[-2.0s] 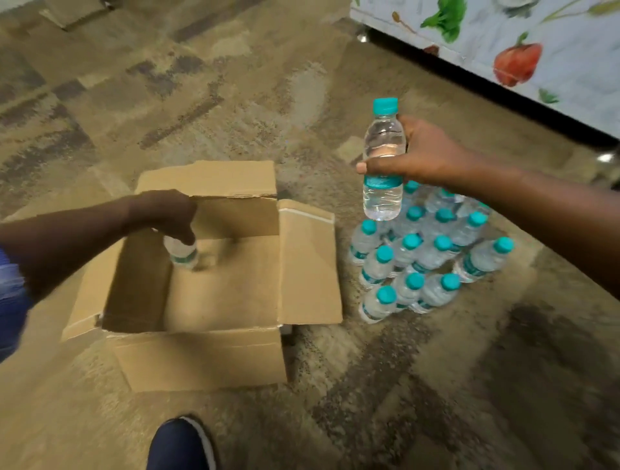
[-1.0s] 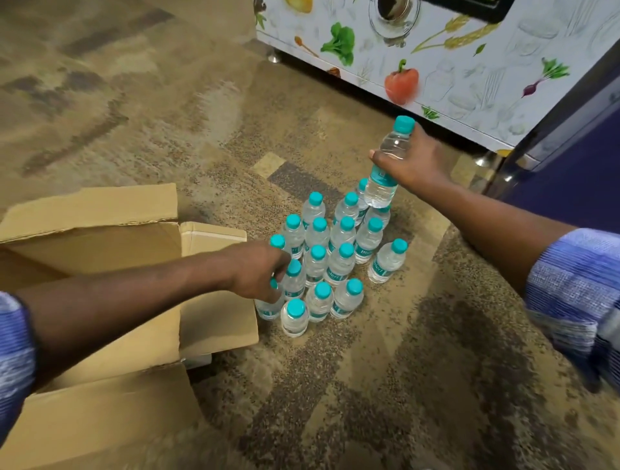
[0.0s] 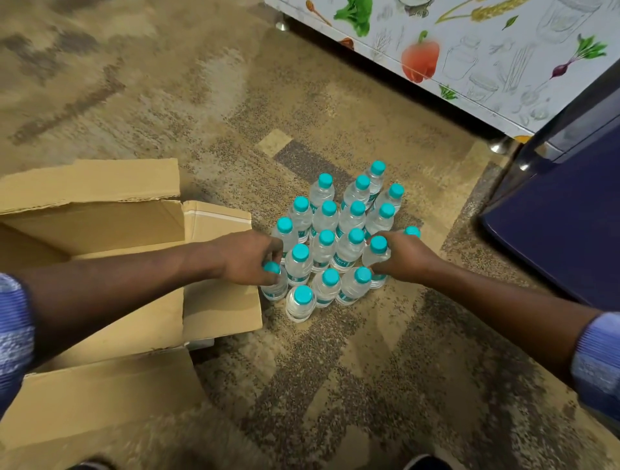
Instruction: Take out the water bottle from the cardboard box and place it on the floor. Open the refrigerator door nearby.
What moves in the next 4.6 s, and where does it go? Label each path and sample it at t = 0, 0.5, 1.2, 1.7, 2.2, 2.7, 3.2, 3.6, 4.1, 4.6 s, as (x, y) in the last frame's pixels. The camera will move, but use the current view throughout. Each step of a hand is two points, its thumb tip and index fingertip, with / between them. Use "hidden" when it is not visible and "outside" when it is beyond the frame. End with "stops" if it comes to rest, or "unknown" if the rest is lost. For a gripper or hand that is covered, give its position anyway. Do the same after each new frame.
small water bottle with teal cap: (273, 282) (273, 281) (260, 273) (260, 273) (260, 273) (260, 273) hidden hidden hidden hidden
small water bottle with teal cap: (375, 263) (382, 267) hidden hidden (412, 243) (412, 243) hidden hidden hidden hidden
left hand: (282, 279)/(279, 261) (282, 274)/(282, 259) (288, 202)/(279, 174) unknown
right hand: (369, 271)/(370, 244) (387, 264)/(381, 244) (326, 193)/(335, 159) unknown

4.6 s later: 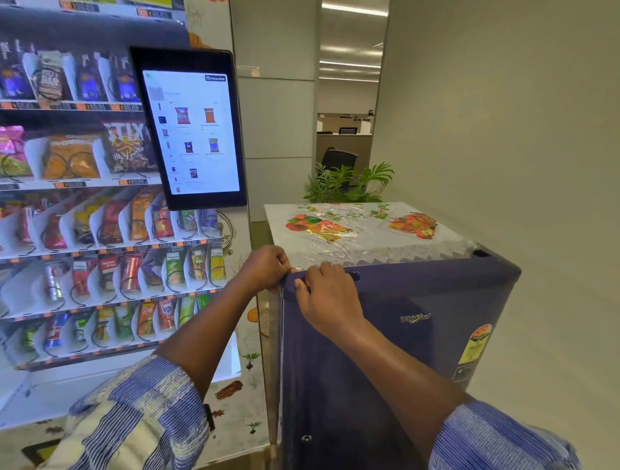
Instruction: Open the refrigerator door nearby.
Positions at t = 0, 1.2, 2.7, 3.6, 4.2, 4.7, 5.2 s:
dark blue refrigerator door: (392, 378) (407, 419) outside (589, 449) (579, 431) (571, 425) (570, 426)
left hand: (290, 265)/(286, 269) (312, 308)/(309, 315) outside/(574, 455) (589, 421)/(559, 384) outside/(563, 379) (608, 418)/(566, 372) (610, 418)/(567, 365)
right hand: (300, 280)/(311, 280) (347, 349)/(357, 347) outside outside outside outside outside

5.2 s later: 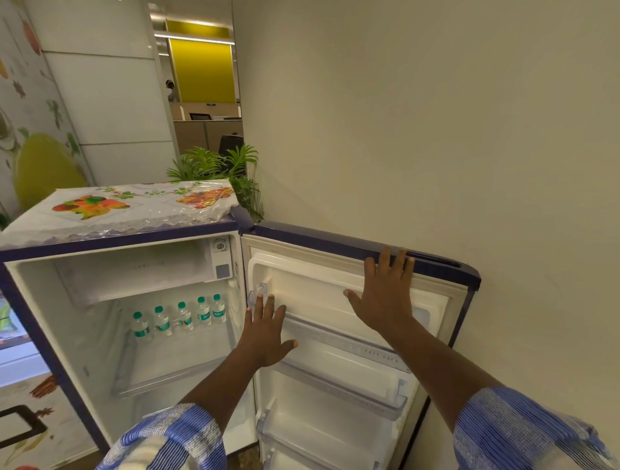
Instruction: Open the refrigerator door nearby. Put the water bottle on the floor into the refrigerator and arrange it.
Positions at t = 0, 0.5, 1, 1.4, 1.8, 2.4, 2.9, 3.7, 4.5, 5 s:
dark blue refrigerator door: (347, 354) (361, 344) (361, 344) (361, 344) (361, 344) hidden hidden hidden hidden hidden
small water bottle with teal cap: (140, 327) (140, 327) (140, 327) (140, 327) (140, 327) (141, 333) (142, 338) (132, 360) (127, 372) (127, 372)
small water bottle with teal cap: (185, 317) (185, 317) (185, 317) (185, 317) (185, 317) (185, 317) (181, 326) (166, 346) (148, 366) (145, 368)
left hand: (297, 336)/(283, 301) (286, 351)/(272, 308) (222, 372)/(200, 334) (151, 377)/(132, 344) (132, 359)/(119, 335) (151, 325)/(140, 304) (141, 331)/(142, 320) (130, 344)/(128, 339) (126, 352)/(120, 342) (110, 363)/(92, 368)
right hand: (347, 293)/(373, 269) (308, 312)/(330, 283) (228, 347)/(242, 304) (171, 350)/(189, 316) (153, 346)/(173, 323) (171, 321)/(176, 300) (176, 318)/(175, 310) (161, 330)/(161, 318) (139, 350)/(142, 338) (150, 317)/(155, 301)

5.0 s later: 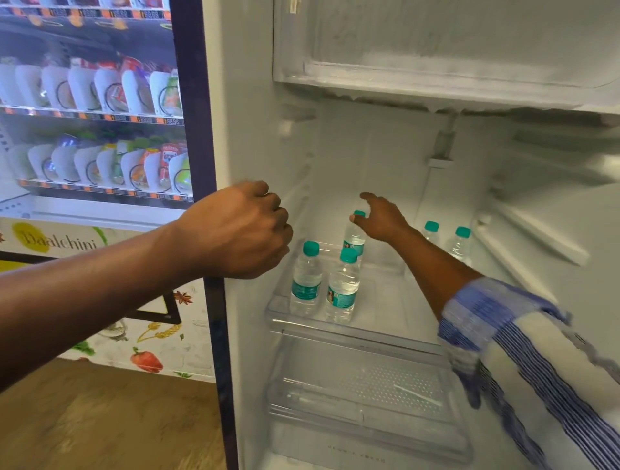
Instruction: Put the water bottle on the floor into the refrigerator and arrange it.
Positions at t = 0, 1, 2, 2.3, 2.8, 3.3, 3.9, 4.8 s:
small water bottle with teal cap: (355, 238) (378, 296) stops
small water bottle with teal cap: (429, 235) (429, 235) (423, 257) (432, 263) (419, 300) (417, 300) (417, 300) (435, 306)
small water bottle with teal cap: (459, 246) (459, 246) (447, 271) (454, 279) (458, 310) (460, 314) (488, 317) (475, 327)
left hand: (294, 235)/(259, 231) (290, 239)/(259, 231) (285, 239)/(259, 230) (284, 239)/(259, 230) (291, 235)/(259, 230) (283, 238)/(260, 228) stops
right hand: (351, 216)/(362, 196) (378, 262)/(385, 246) (418, 226)/(437, 228) (424, 233)/(444, 232) (412, 266)/(426, 265) (429, 243)/(431, 259) (456, 257)/(474, 264) (422, 276)/(433, 271)

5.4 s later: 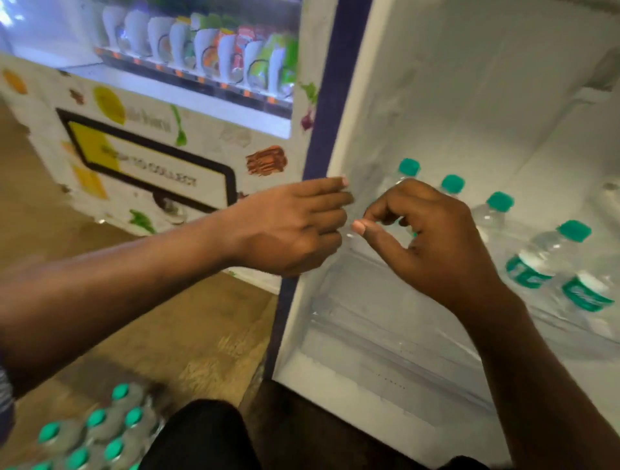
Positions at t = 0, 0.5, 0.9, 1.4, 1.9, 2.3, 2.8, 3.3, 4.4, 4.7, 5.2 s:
small water bottle with teal cap: hidden (111, 460) (111, 460) (119, 454) (165, 393) (240, 342) (449, 175) (456, 128) (407, 184) (417, 172) (417, 172)
small water bottle with teal cap: hidden (131, 432) (131, 432) (134, 430) (198, 381) (282, 348) (519, 186) (508, 132) (461, 200) (465, 195) (465, 195)
left hand: (335, 236)/(320, 231) (147, 373)/(138, 374) (110, 463)/(102, 447) (117, 456)/(115, 436) (172, 390)/(175, 372) (253, 335)/(256, 316) (476, 165)/(476, 132) (486, 95)/(482, 75) (425, 160)/(419, 143) (447, 142)/(454, 120) (244, 297)/(242, 291)
right hand: (357, 220)/(367, 221) (168, 348)/(186, 344) (146, 424)/(144, 419) (137, 432)/(129, 423) (191, 384)/(191, 357) (271, 343)/(282, 312) (554, 136)/(551, 107) (522, 83)/(537, 67) (455, 161)/(467, 157) (468, 128)/(466, 130) (241, 272)/(253, 268)

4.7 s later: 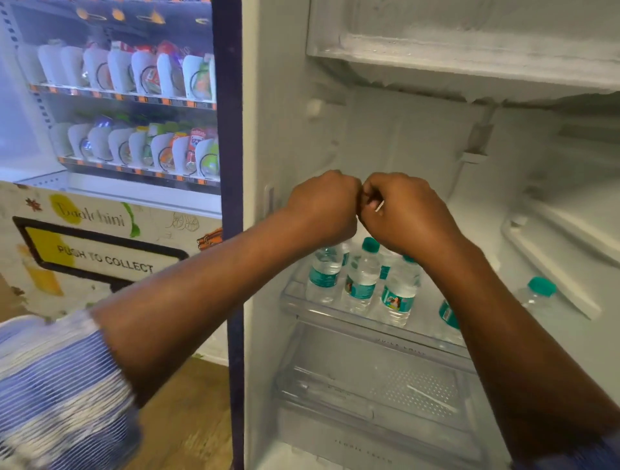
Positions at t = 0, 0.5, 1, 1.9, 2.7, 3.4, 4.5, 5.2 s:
small water bottle with teal cap: outside outside outside outside (193, 389) (387, 195) (430, 284) (426, 280)
small water bottle with teal cap: outside outside outside outside (246, 384) (439, 206) (485, 277) (491, 294)
left hand: (351, 214)/(355, 195) (169, 391)/(169, 384) outside outside (224, 366)/(224, 348) (411, 172)/(399, 155) (441, 251)/(442, 237) (446, 239)/(450, 218)
right hand: (361, 203)/(361, 204) (163, 366)/(176, 359) outside outside (237, 373)/(246, 348) (448, 175)/(458, 157) (477, 256)/(487, 248) (481, 245)/(488, 235)

